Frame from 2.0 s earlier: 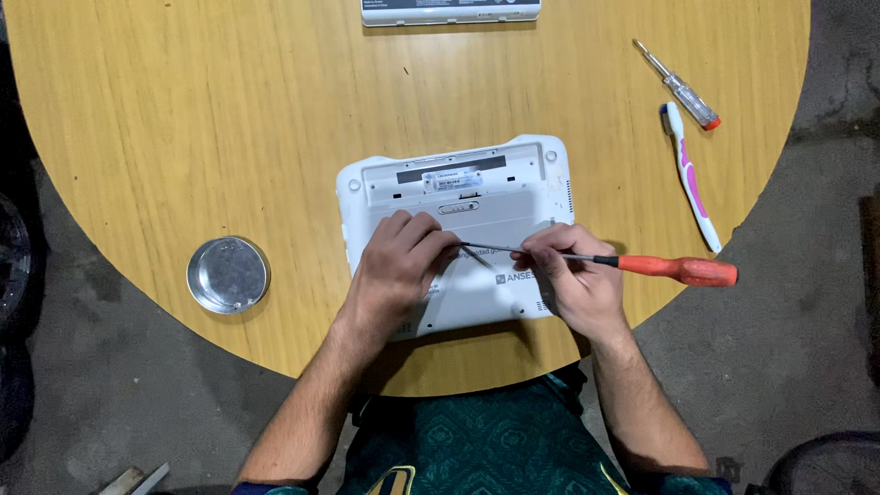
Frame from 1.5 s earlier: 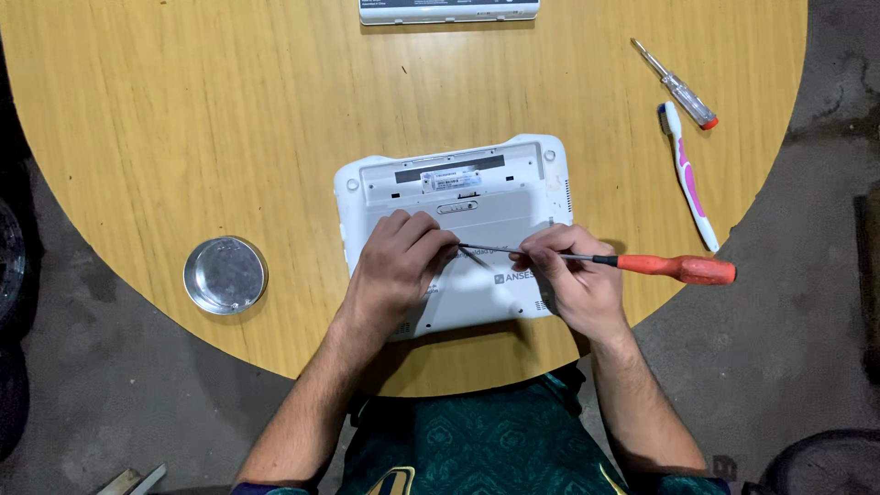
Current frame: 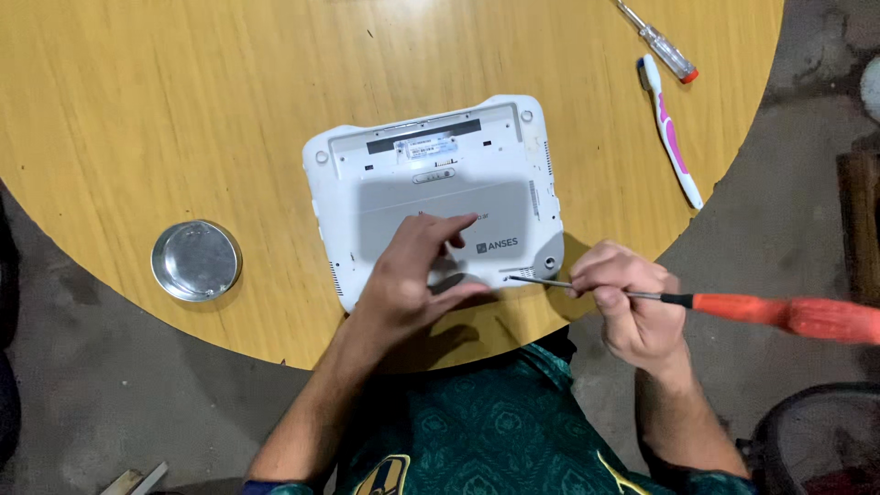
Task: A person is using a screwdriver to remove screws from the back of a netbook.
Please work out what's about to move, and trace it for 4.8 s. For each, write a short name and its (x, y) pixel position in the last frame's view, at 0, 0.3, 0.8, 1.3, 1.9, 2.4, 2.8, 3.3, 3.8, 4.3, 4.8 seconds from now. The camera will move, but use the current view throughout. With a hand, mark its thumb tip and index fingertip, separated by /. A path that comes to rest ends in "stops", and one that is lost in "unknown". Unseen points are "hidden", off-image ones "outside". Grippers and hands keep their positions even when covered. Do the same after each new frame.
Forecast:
long red-handled screwdriver: (708, 302) (666, 315) (626, 321) (607, 308) (600, 338) (567, 315) (578, 320) (576, 352) (571, 336) (567, 344) (559, 342)
left hand: (490, 288)/(471, 213) (464, 283)/(457, 239) (475, 284)/(480, 254) (587, 319)/(607, 299) (551, 320)/(582, 309) (530, 314)/(532, 320) (529, 297)/(530, 294) (521, 307)/(531, 315) (515, 299)/(520, 312) (504, 291)/(514, 309) (489, 297)/(531, 299)
right hand: (598, 284)/(571, 286) (564, 293)/(555, 298) (529, 295)/(533, 298) (534, 294)/(546, 299) (590, 370)/(652, 371) (548, 318)/(538, 319) (521, 307)/(530, 305) (524, 326)/(531, 326) (535, 317)/(525, 313) (523, 320)/(522, 316) (675, 457)/(608, 416)

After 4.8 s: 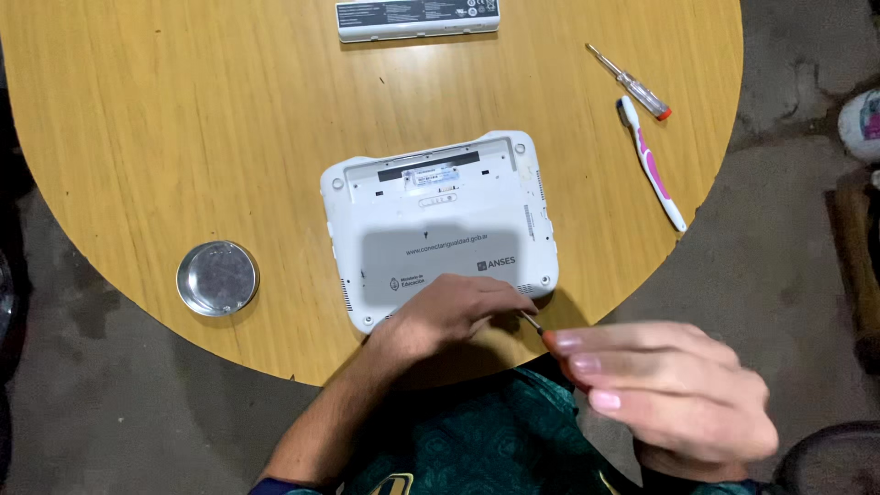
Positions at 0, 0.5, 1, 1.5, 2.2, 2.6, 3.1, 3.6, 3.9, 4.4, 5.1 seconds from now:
long red-handled screwdriver: (554, 344) (565, 350) (567, 338) (694, 263) (695, 231) (714, 259) (699, 270) (704, 279) (705, 281) (721, 266) (540, 296)
small dark screw: (425, 235) (425, 235) (425, 235) (434, 238) (450, 244) (462, 252) (457, 251) (460, 249) (462, 249) (475, 267) (423, 299)
left hand: (490, 313)/(530, 313) (489, 306)/(530, 309) (504, 309)/(540, 309) (426, 243)/(418, 230) (441, 240)/(437, 237) (437, 246)/(443, 238) (444, 254)/(452, 245) (447, 250)/(457, 245) (451, 249)/(461, 246) (465, 271)/(468, 261) (321, 313)/(302, 286)
right hand: (653, 419)/(595, 391) (552, 388)/(589, 386) (536, 378)/(595, 378) (609, 266)/(595, 269) (616, 234)/(587, 234) (646, 254)/(612, 249) (621, 262)/(600, 256) (625, 268)/(601, 262) (622, 271)/(601, 262) (636, 266)/(587, 255) (455, 310)/(442, 318)

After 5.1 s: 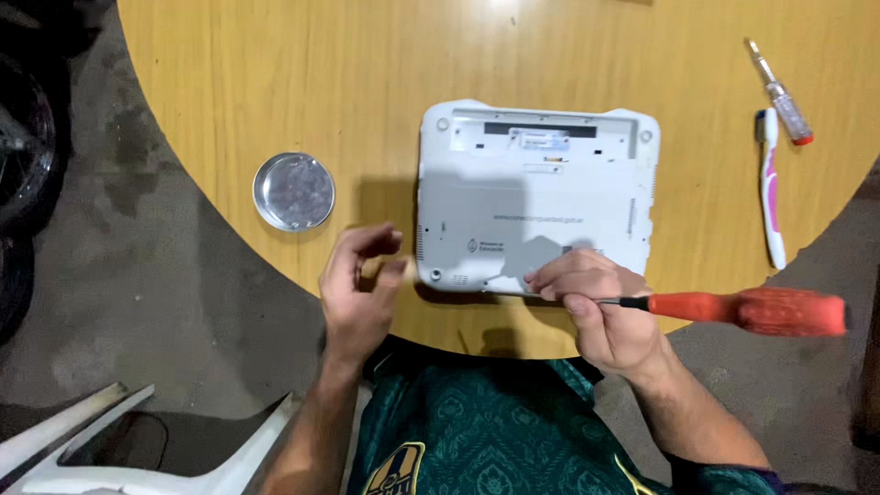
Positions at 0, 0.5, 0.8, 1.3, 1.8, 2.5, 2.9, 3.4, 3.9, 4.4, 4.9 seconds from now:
long red-handled screwdriver: (681, 305) (618, 325) (592, 332) (552, 343) (547, 338) (519, 364) (525, 359) (536, 370) (529, 380) (518, 375) (528, 363)
small dark screw: (526, 271) (474, 282) (470, 285) hidden hidden hidden hidden hidden hidden hidden hidden
left hand: (406, 256)/(390, 223) (429, 280)/(417, 247) (414, 268)/(415, 253) (531, 341)/(539, 313) (521, 328)/(538, 330) (511, 334)/(528, 334) (496, 323)/(537, 338) (503, 333)/(528, 334) (494, 335)/(535, 338) (427, 265)/(435, 247) (423, 265)/(414, 231)
right hand: (575, 294)/(547, 297) (532, 297)/(515, 294) (513, 303)/(501, 296) (495, 334)/(516, 310) (501, 295)/(522, 307) (491, 306)/(497, 317) (491, 309)/(481, 307) (492, 297)/(505, 302) (514, 431)/(554, 434) (519, 415)/(562, 425) (544, 416)/(588, 415)

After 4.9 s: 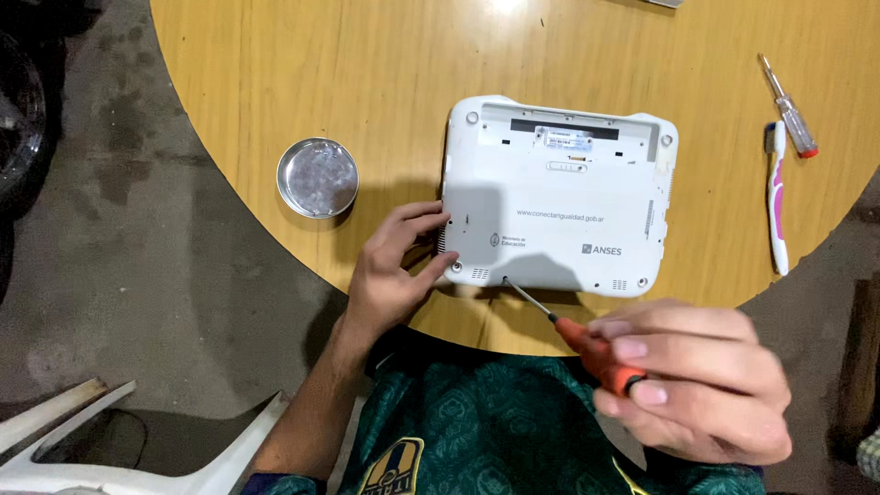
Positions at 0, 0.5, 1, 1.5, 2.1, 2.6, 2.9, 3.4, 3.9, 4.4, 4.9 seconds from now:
long red-handled screwdriver: (580, 341) (571, 344) (576, 341) (569, 341) (564, 345) (569, 345) (750, 377) (675, 302) (503, 191) (417, 128) (417, 141)
left hand: (453, 253)/(447, 218) (447, 247)/(446, 217) (447, 247)/(446, 221) (447, 248)/(446, 223) (443, 249)/(445, 223) (448, 247)/(448, 223) (449, 260)/(443, 247) (496, 320)/(500, 316) (335, 237)/(318, 217) (309, 209)/(276, 184) (307, 207)/(278, 185)
right hand: (597, 392)/(645, 389) (607, 400)/(639, 400) (570, 369)/(633, 385) (586, 374)/(618, 385) (568, 390)/(607, 398) (569, 384)/(608, 389) (864, 429)/(858, 395) (779, 312)/(806, 280) (385, 226)/(388, 236) (325, 163)/(331, 179) (326, 173)/(331, 184)

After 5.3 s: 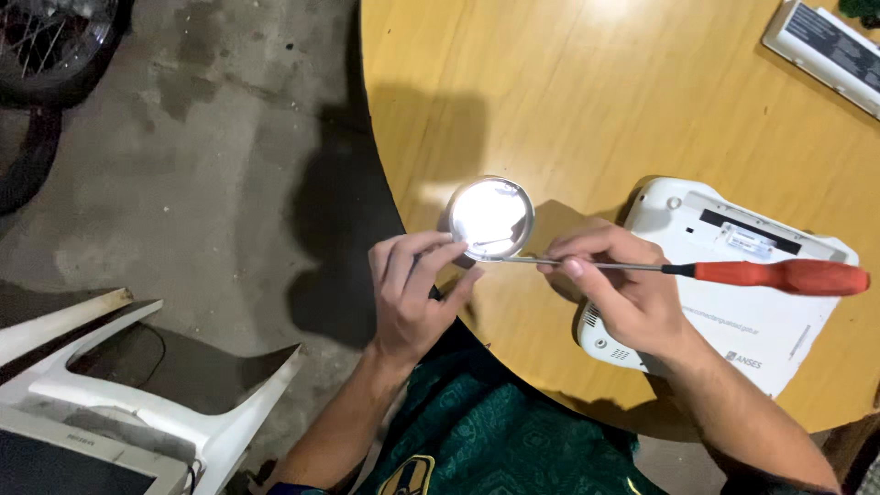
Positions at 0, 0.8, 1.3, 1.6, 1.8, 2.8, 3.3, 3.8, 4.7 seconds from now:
long red-handled screwdriver: (705, 272) outside outside outside outside outside outside (869, 430) (786, 431)
left hand: (484, 267)/(466, 243) (782, 352)/(789, 334) (822, 364)/(832, 351) (829, 365)/(840, 357) (823, 364)/(835, 362) (819, 367)/(811, 359) (816, 391)/(823, 373) (558, 321)/(553, 298) (562, 332)/(566, 315)
right hand: (561, 259)/(548, 254) (855, 366)/(834, 356) outside/(870, 373) outside/(879, 379) outside outside outside (719, 383)/(706, 380) (667, 382)/(670, 382)

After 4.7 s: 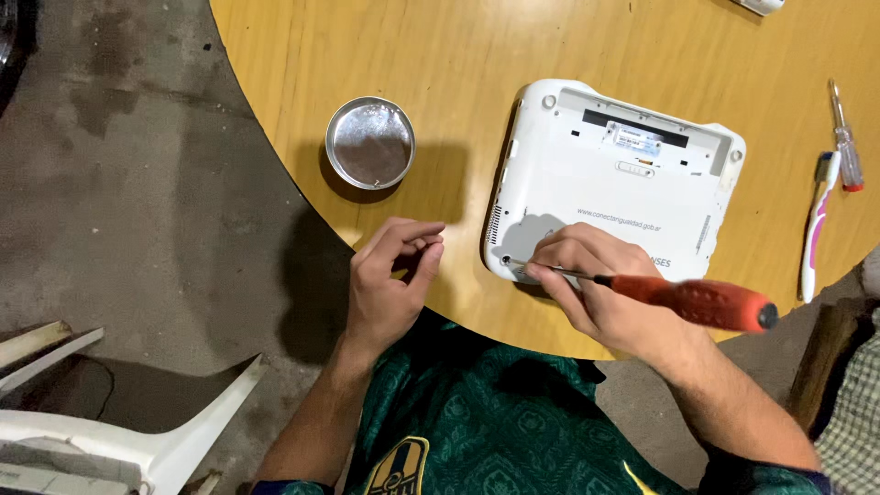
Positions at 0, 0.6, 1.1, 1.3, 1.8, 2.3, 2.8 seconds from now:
long red-handled screwdriver: (649, 290) (632, 278) (640, 295) (675, 300) (767, 305) (789, 297) (801, 282)
left hand: (441, 244)/(441, 226) (564, 315)/(568, 253) (536, 274)/(539, 249) (490, 274)/(490, 252) (543, 293)/(537, 273) (573, 282)/(578, 274) (579, 223)/(578, 219)
right hand: (538, 269)/(544, 271) (523, 268)/(538, 260) (534, 279)/(544, 290) (554, 283)/(554, 278) (620, 288)/(612, 285) (650, 279)/(633, 280) (665, 265)/(648, 267)

